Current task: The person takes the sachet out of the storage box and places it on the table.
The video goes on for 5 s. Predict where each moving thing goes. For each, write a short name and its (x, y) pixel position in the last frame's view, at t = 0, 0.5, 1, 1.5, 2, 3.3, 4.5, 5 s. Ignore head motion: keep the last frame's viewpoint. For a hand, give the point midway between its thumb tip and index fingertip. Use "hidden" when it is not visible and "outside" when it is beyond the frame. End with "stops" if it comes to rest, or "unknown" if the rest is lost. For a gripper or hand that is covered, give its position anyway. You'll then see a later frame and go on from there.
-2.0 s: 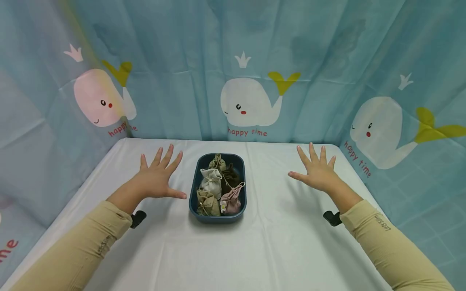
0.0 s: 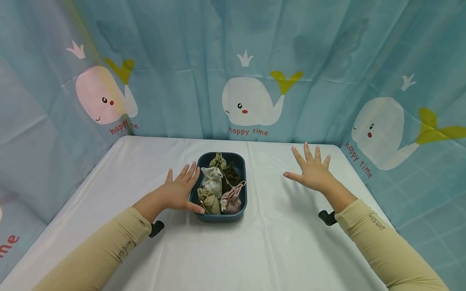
right hand: (286, 160) (284, 159) (281, 159) (279, 156) (275, 153) (253, 168) (232, 190) (232, 192)

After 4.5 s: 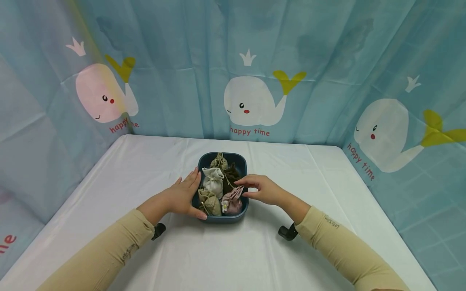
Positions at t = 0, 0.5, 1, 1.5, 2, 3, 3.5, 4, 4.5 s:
pink sachet: (233, 204) (233, 205) (233, 204) (233, 204) (233, 202) (237, 197) (239, 193) (243, 189) (252, 183)
right hand: (233, 191) (233, 193) (233, 193) (232, 191) (233, 188) (235, 178) (238, 174) (243, 170) (254, 163)

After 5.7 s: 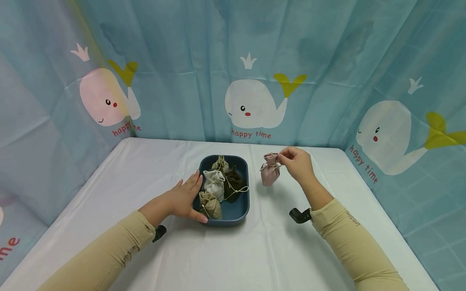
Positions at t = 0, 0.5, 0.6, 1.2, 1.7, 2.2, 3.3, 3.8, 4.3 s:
right hand: (275, 156) (276, 159) (276, 161) (275, 166) (274, 165) (278, 161) (248, 161) (233, 175) (220, 191)

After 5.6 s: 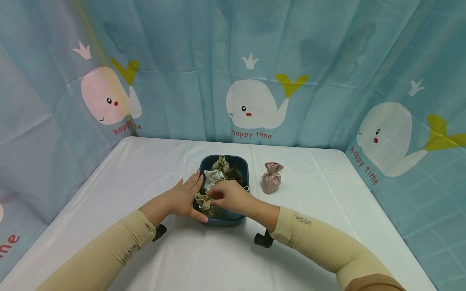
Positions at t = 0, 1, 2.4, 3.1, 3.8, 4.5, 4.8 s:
beige sachet: (209, 206) (211, 205) (222, 194) (232, 182) (253, 169) (278, 163) (287, 164)
right hand: (202, 202) (208, 198) (221, 179) (233, 167) (258, 154) (285, 149) (294, 150)

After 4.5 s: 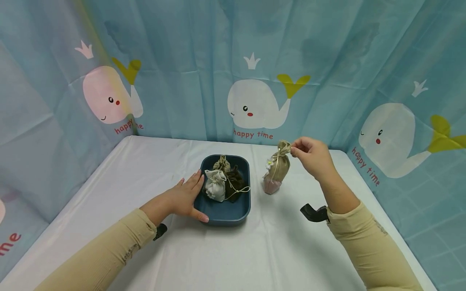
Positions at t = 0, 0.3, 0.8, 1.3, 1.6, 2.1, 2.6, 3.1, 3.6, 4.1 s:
beige sachet: (280, 163) (288, 164) (295, 167) (298, 170) (298, 171) (296, 175) (293, 176) (290, 179) stops
right hand: (287, 149) (296, 151) (304, 153) (307, 157) (306, 160) (303, 163) (299, 165) (296, 169) (295, 169) (297, 166)

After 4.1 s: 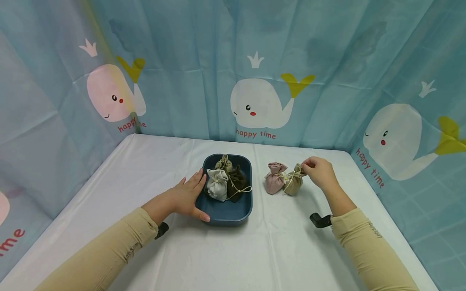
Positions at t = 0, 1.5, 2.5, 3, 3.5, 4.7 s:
right hand: (300, 166) (277, 155) (241, 171) (236, 173) (234, 177) (240, 168)

